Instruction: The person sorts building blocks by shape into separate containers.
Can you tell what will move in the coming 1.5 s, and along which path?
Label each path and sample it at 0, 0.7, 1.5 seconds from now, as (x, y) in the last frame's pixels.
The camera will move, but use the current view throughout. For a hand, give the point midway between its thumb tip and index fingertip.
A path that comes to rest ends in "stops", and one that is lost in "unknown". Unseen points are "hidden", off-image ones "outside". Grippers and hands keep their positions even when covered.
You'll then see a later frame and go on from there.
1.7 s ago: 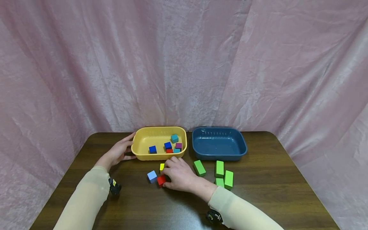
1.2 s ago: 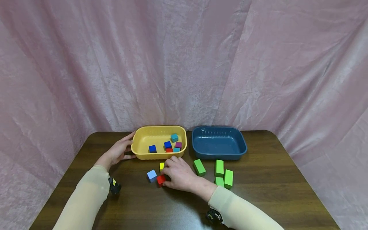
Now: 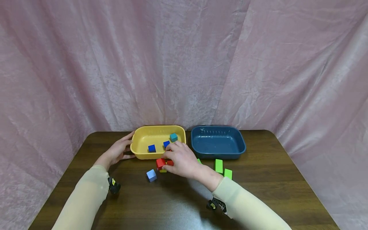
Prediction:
red cube: (160, 164) (162, 147) (163, 137)
right hand: (161, 163) (163, 146) (163, 137)

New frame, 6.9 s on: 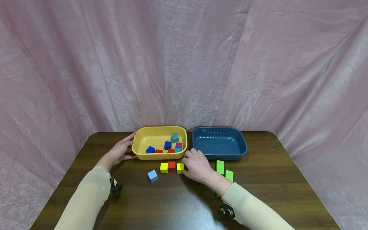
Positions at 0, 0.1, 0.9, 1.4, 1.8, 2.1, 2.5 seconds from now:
yellow cube: (181, 168) (181, 168) (180, 163) (181, 151) (181, 143) (181, 137) (180, 133)
right hand: (181, 167) (181, 167) (181, 162) (183, 151) (182, 143) (181, 137) (181, 134)

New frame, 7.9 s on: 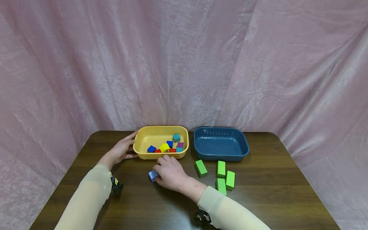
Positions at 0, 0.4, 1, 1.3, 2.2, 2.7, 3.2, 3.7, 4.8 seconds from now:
light blue cube: (154, 176) (153, 176) (153, 176) (153, 176) (155, 167) (158, 159) (163, 146) (170, 136) (174, 132)
right hand: (153, 174) (154, 174) (154, 174) (153, 174) (156, 166) (159, 158) (165, 147) (170, 136) (173, 133)

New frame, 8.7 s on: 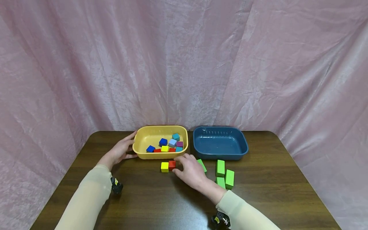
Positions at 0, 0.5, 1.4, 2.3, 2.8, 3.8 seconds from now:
red cube: (172, 165) (172, 165) (172, 165) (172, 164) (173, 160) (174, 145)
right hand: (172, 165) (173, 164) (173, 164) (172, 164) (173, 159) (174, 145)

